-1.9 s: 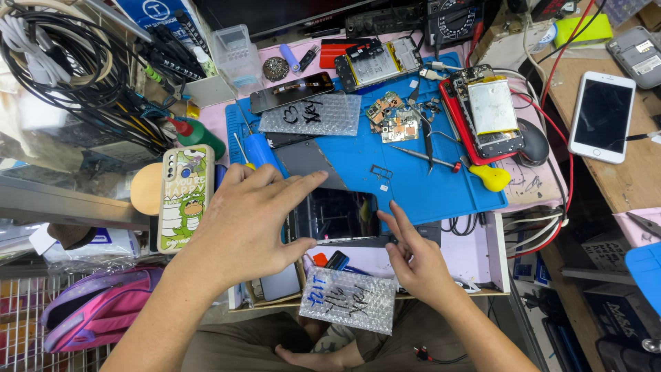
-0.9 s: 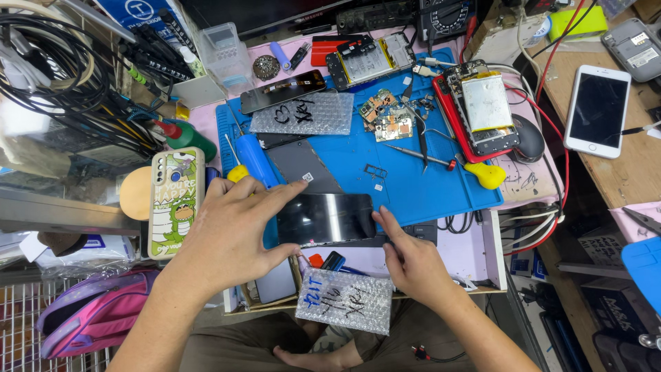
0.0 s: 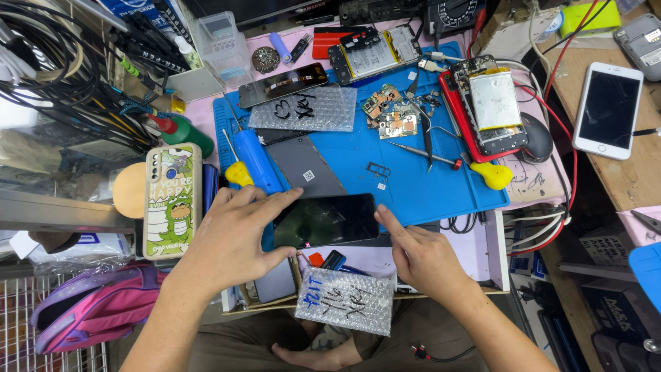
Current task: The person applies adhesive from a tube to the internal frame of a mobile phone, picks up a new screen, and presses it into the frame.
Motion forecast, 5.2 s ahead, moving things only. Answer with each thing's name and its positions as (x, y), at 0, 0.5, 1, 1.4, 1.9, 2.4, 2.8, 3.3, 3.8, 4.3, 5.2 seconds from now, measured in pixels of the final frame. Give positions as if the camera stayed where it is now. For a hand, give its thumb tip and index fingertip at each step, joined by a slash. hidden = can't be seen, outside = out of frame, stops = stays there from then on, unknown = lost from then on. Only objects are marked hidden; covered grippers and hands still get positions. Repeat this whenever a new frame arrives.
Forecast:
black smartphone with new screen: (324, 221) (325, 223) (328, 223) (336, 228) (340, 248) (344, 264) (342, 272) (332, 291) (337, 293) (335, 278) (332, 292)
left hand: (291, 256)/(297, 190) (295, 256)/(299, 194) (305, 259)/(306, 194) (307, 259)/(310, 206) (303, 270)/(308, 225) (296, 271)/(314, 244) (306, 309)/(296, 249) (303, 297)/(298, 284) (307, 300)/(304, 284) (306, 297)/(298, 251) (298, 310)/(301, 288)
right hand: (397, 242)/(383, 204) (371, 234)/(384, 202) (375, 222)/(394, 192) (381, 226)/(383, 205) (382, 251)/(377, 230) (380, 265)/(373, 247) (393, 273)/(386, 258) (368, 306)/(360, 269) (362, 304)/(355, 255) (358, 275)/(347, 264) (352, 311)/(339, 255)

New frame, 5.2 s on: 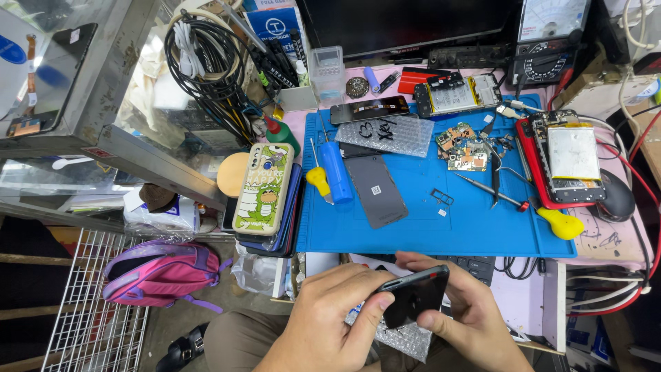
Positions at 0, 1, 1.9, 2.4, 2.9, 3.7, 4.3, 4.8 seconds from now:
black smartphone with new screen: (411, 296) (412, 325) (406, 306) (409, 309) (413, 310) (421, 307) (445, 283) (441, 284)
left hand: (387, 299)/(390, 281) (391, 351)/(383, 321) (395, 311)/(370, 324) (395, 311)/(374, 315) (404, 273)/(383, 295) (411, 309)/(388, 318) (417, 359)/(382, 362) (408, 348)/(395, 344)
right hand: (423, 321)/(415, 268) (405, 325)/(407, 307) (415, 294)/(393, 293) (420, 297)/(401, 293) (425, 289)/(405, 280) (440, 286)/(422, 281) (460, 271)/(441, 268) (461, 267)/(439, 269)

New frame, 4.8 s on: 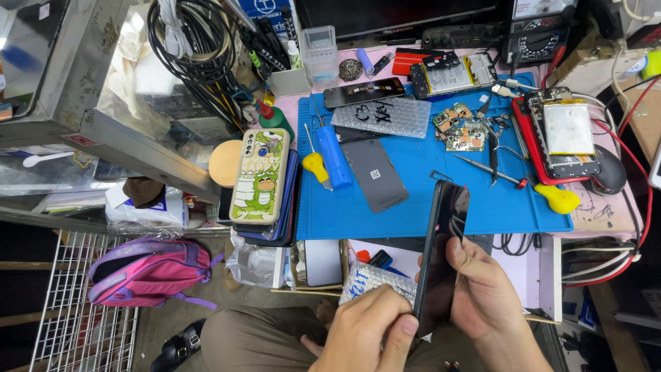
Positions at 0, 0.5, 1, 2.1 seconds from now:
black smartphone with new screen: (440, 258) (446, 254) (445, 256) (415, 229)
left hand: (411, 322)/(398, 320) (434, 323)/(391, 329) (417, 309)/(389, 325) (387, 262)/(367, 292)
right hand: (458, 241)/(436, 245) (463, 240)/(443, 237) (458, 241)/(438, 236) (418, 289)/(409, 233)

